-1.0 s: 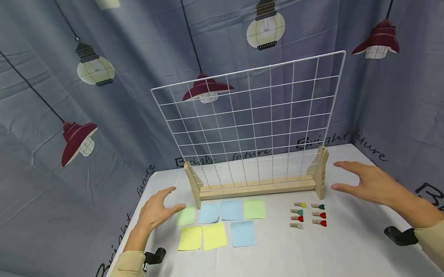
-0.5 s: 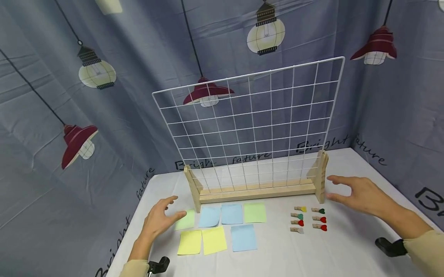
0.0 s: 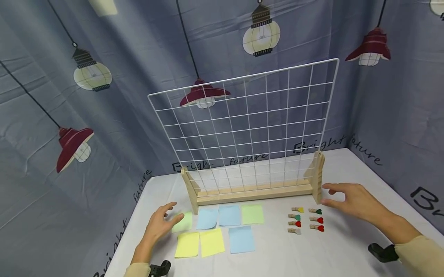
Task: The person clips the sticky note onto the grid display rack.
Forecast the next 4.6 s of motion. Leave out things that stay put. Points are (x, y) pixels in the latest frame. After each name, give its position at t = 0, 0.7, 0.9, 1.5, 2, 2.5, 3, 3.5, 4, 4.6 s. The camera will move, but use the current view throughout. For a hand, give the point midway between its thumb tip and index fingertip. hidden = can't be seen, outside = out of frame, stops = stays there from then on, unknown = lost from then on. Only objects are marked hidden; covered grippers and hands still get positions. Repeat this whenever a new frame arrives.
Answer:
green sticky note: (183, 222) (183, 222) (183, 222) (184, 222) (182, 222) (182, 217) (185, 212) (191, 206) (197, 203) (199, 201)
left hand: (186, 209) (184, 214) (183, 217) (182, 219) (180, 215) (179, 211) (181, 205) (188, 198) (193, 196) (195, 194)
right hand: (328, 195) (325, 201) (324, 203) (322, 206) (322, 209) stops

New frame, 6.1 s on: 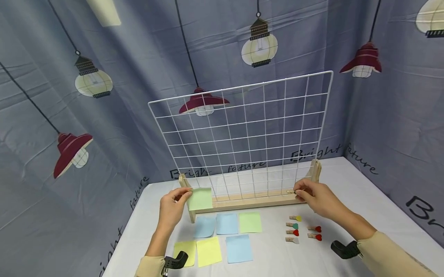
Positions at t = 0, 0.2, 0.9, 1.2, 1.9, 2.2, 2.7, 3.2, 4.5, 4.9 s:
green sticky note: (201, 199) (200, 197) (201, 193) (203, 190) (203, 186) (205, 183) (206, 179) (208, 174) (211, 169) (212, 167)
wooden clip with dark green heart: (293, 192) (288, 187) (268, 182) (262, 177) (248, 169) (243, 168) (235, 160) (223, 156) (212, 154) (211, 154)
left hand: (197, 191) (197, 189) (197, 185) (198, 183) (200, 178) (200, 176) (202, 172) (203, 167) (206, 161) (206, 161)
right hand: (301, 192) (297, 188) (276, 182) (270, 178) (255, 169) (251, 167) (242, 158) (230, 154) (216, 153) (216, 154)

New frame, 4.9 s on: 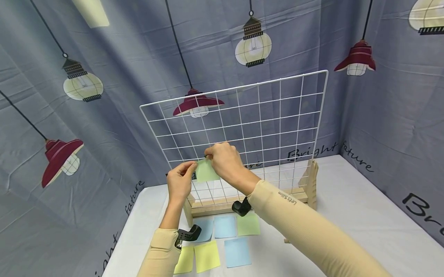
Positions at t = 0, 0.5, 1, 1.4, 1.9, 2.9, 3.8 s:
left hand: (202, 163) (203, 163) (202, 163) (201, 163) (201, 165) (207, 183) (199, 193)
right hand: (212, 156) (209, 157) (208, 153) (211, 156) (218, 159) (264, 169) (297, 180)

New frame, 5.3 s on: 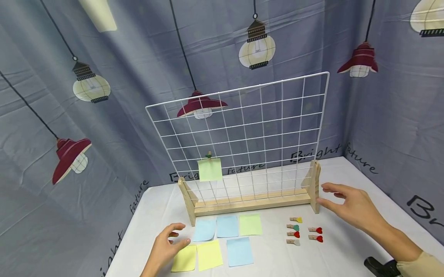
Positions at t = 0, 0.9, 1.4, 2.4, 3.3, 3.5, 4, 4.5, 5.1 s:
yellow sticky note: (184, 259) (185, 258) (184, 258) (184, 234) (199, 213) (204, 212) (215, 211) (223, 210) (228, 208)
left hand: (193, 233) (189, 251) (186, 252) (184, 223) (197, 204) (202, 202) (212, 202) (221, 197) (225, 195)
right hand: (325, 194) (327, 197) (326, 198) (325, 201) (325, 202) (325, 204) (324, 209) (323, 215) (320, 225)

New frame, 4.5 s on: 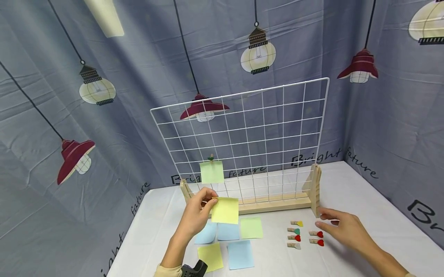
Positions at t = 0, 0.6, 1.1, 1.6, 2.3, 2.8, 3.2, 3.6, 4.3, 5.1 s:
yellow sticky note: (225, 210) (230, 209) (230, 208) (231, 207) (234, 204) (237, 203) (239, 200) (241, 195) (241, 185) (241, 174)
wooden clip with red heart: (316, 234) (316, 233) (316, 234) (316, 233) (312, 212) (306, 203) (297, 196) (285, 190) (267, 174) (255, 161)
left hand: (223, 199) (227, 197) (227, 196) (228, 196) (230, 193) (233, 192) (234, 189) (237, 185) (236, 176) (235, 166)
right hand: (323, 218) (321, 229) (323, 232) (323, 233) (318, 214) (311, 203) (302, 194) (292, 187) (275, 174) (262, 159)

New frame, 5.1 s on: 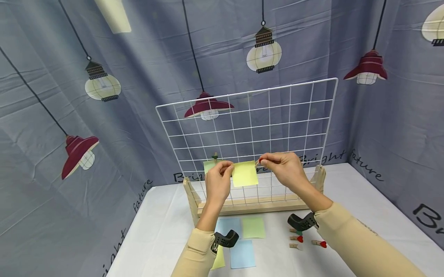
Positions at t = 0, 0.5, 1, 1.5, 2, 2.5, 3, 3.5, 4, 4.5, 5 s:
wooden clip with red heart: (259, 161) (253, 154) (250, 154) stops
left hand: (239, 165) (240, 161) (241, 160) (241, 161) (242, 159) (241, 161) (240, 162) (240, 163) (245, 170) (243, 180) (233, 190)
right hand: (266, 159) (261, 152) (256, 153) (254, 154) (254, 151) (254, 152) (257, 154) (258, 159) (267, 171) (282, 180) (299, 186)

